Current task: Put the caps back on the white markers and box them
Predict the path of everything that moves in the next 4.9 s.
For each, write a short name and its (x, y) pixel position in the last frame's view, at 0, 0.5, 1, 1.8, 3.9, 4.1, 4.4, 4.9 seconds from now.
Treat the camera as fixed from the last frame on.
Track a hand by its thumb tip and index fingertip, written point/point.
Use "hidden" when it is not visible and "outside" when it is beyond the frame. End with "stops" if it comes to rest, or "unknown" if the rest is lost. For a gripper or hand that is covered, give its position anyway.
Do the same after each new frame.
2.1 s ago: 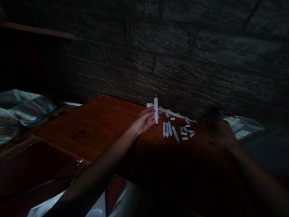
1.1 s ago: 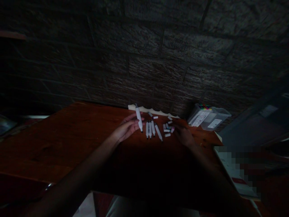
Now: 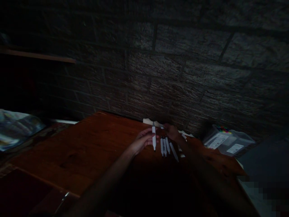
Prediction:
white marker with teal ends: (154, 137) (160, 144) (161, 146) (159, 144) (155, 140) (155, 141) (161, 154) (164, 169)
white cap with teal top: (163, 127) (189, 138) (199, 149) hidden hidden hidden hidden (203, 151)
white cap with teal top: hidden hidden hidden (192, 146) (196, 154) (194, 157) (196, 152) (185, 153)
left hand: (155, 135)/(157, 131) (162, 145)/(164, 139) (163, 145)/(166, 140) (162, 142)/(164, 137) (157, 139)/(161, 130) (158, 140)/(161, 130) (164, 154)/(169, 148) (166, 173)/(177, 169)
right hand: (164, 129)/(162, 127) (187, 143)/(187, 138) (198, 150)/(198, 147) (194, 149)/(191, 146) (194, 156)/(191, 152) (194, 157)/(191, 155) (195, 152)/(192, 151) (189, 154)/(186, 150)

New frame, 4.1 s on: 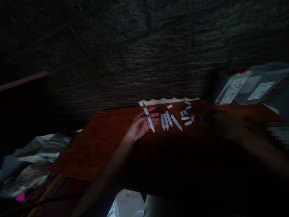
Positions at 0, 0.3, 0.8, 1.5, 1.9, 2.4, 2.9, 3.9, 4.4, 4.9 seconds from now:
white marker with teal ends: (149, 119) (154, 130) (159, 144) (161, 146) (163, 136) (138, 122) (137, 122) (162, 134) (139, 117) (138, 122)
white cap with teal top: hidden hidden (206, 110) (206, 110) (206, 110) (186, 120) (165, 130) (172, 124) (128, 108) (127, 113)
white cap with teal top: (202, 120) (201, 114) (181, 120) (175, 128) (167, 128) (129, 113) (125, 116) (153, 143) (150, 125) (149, 131)
left hand: (151, 116)/(154, 105) (156, 129)/(164, 120) (160, 147)/(175, 140) (163, 150)/(175, 145) (166, 141)/(171, 137) (123, 108)/(130, 122) (115, 111)/(128, 125) (161, 120)/(168, 138) (114, 107)/(138, 123) (122, 106)/(131, 124)
right hand: (202, 120)/(198, 119) (198, 114)/(196, 114) (184, 120)/(184, 116) (180, 129)/(176, 123) (181, 127)/(174, 116) (202, 111)/(200, 110) (169, 132)/(168, 127) (178, 124)/(173, 122) (211, 97)/(205, 105) (206, 101)/(200, 108)

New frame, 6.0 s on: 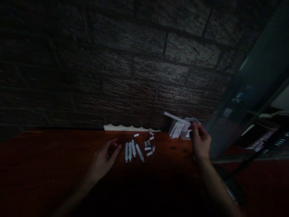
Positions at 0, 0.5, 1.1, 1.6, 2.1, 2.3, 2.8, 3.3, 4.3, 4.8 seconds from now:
white marker with teal ends: (177, 119) (194, 112) (177, 115) hidden hidden hidden hidden hidden hidden hidden
white marker with purple ends: (126, 152) (126, 152) (126, 152) (123, 153) (123, 140) (124, 141) (121, 144) (116, 139) (126, 151) (113, 147)
white cap with purple top: (136, 135) (136, 135) (136, 135) (136, 135) (136, 135) (136, 135) (136, 135) (136, 135) (136, 125) (116, 136)
left hand: (121, 148)/(120, 141) (123, 149)/(123, 146) (123, 150)/(124, 148) (128, 150)/(122, 153) (123, 139)/(126, 136) (123, 140)/(127, 134) (120, 144)/(128, 131) (116, 137)/(121, 129) (127, 152)/(133, 146) (110, 134)/(119, 148)
right hand: (191, 125)/(187, 126) (207, 105)/(206, 111) (178, 108)/(176, 108) (163, 139)/(162, 143) (156, 145)/(155, 142) (150, 155)/(145, 152) (150, 156)/(146, 153) (153, 153)/(149, 151) (135, 128)/(136, 121) (143, 128)/(139, 124)

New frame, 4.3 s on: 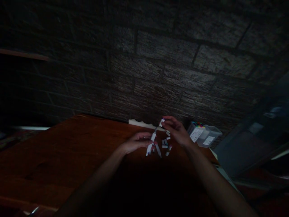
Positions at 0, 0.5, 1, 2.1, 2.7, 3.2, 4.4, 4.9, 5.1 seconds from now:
white marker with purple ends: (152, 142) (144, 136) (134, 131) (155, 136) (158, 140) (152, 138) (161, 149) (199, 134) (211, 129)
white cap with purple top: (162, 122) (145, 128) (128, 123) (146, 132) (154, 149) (151, 149) hidden hidden hidden
white cap with purple top: (168, 138) (168, 138) (168, 138) (168, 142) (162, 131) (153, 127) hidden hidden hidden
left hand: (153, 142)/(157, 139) (142, 125)/(147, 138) (124, 116)/(132, 129) (155, 135)/(154, 132) (156, 135)/(160, 147) (154, 134)/(154, 139) (163, 153)/(164, 150) (151, 140)/(147, 143) (151, 146)/(147, 148)
right hand: (162, 124)/(162, 119) (166, 126)/(161, 122) (170, 139)/(169, 140) (170, 143)/(170, 141) (172, 143)/(167, 140) (174, 142)/(170, 143) (168, 146)/(166, 141) unknown

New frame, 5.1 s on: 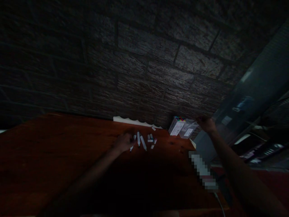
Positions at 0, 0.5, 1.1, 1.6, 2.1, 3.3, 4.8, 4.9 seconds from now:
white marker with pink ends: (133, 143) (134, 131) (131, 130) (130, 130) (139, 132) (140, 132) (126, 134) (128, 132)
white cap with pink top: (155, 141) hidden hidden hidden (156, 142) (157, 139) (121, 125) (123, 124)
left hand: (136, 141)/(132, 144) (135, 131)/(136, 130) (131, 132)/(136, 122) (129, 132)/(136, 121) (138, 134)/(140, 130) (140, 135)/(140, 129) (118, 119)/(126, 125) (120, 121)/(127, 124)
right hand: (197, 117)/(199, 121) (155, 136)/(153, 136) (152, 148)/(148, 146) (152, 150)/(147, 147) (158, 141)/(157, 140) (157, 140)/(155, 138) (153, 142)/(151, 139) (150, 140)/(150, 136)

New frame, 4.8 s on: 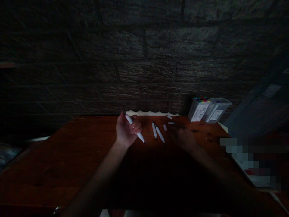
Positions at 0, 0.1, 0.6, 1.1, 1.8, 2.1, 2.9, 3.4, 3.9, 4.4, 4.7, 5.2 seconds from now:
white marker with pink ends: (135, 128) (137, 126) (144, 122) (149, 122) (164, 129) (156, 132) (142, 128) (138, 130) (138, 130) (138, 130) (138, 130) hidden
white marker with turquoise ends: (154, 130) (154, 130) (154, 130) (154, 130) (154, 130) (154, 130) (154, 130) (154, 127) (153, 130) (162, 135) (163, 136) (155, 129)
white cap with pink top: (129, 119) (131, 117) (133, 115) (136, 118) hidden hidden hidden (131, 135) (131, 135) (131, 135) (131, 135) hidden
white cap with pink top: (165, 127) (165, 127) (167, 132) (167, 126) (172, 123) (161, 131) (148, 125) (147, 123) (147, 123) (147, 123) (147, 123) hidden
white cap with turquoise top: (171, 123) (171, 123) (171, 123) (171, 123) (171, 123) (171, 123) (171, 123) (172, 125) (171, 130) (179, 119) (175, 125) (153, 119)
left hand: (125, 113)/(134, 118) (128, 114)/(135, 117) (139, 116)/(139, 116) (144, 119)/(142, 119) (160, 137)/(161, 134) (156, 130)/(152, 140) (144, 129)/(143, 128) (156, 132)/(151, 134) (152, 129)/(153, 128) (160, 136)/(161, 134) (160, 138)/(162, 135) (153, 127)/(156, 130)
right hand: (169, 131)/(167, 128) (166, 129)/(166, 125) (169, 134)/(166, 132) (168, 128)/(168, 125) (170, 127)/(168, 123) (165, 134)/(157, 128) (172, 126)/(170, 119) (175, 127)/(171, 125) (174, 132)/(169, 129) (182, 117)/(178, 117) (177, 123)/(172, 121) (174, 127)/(173, 122)

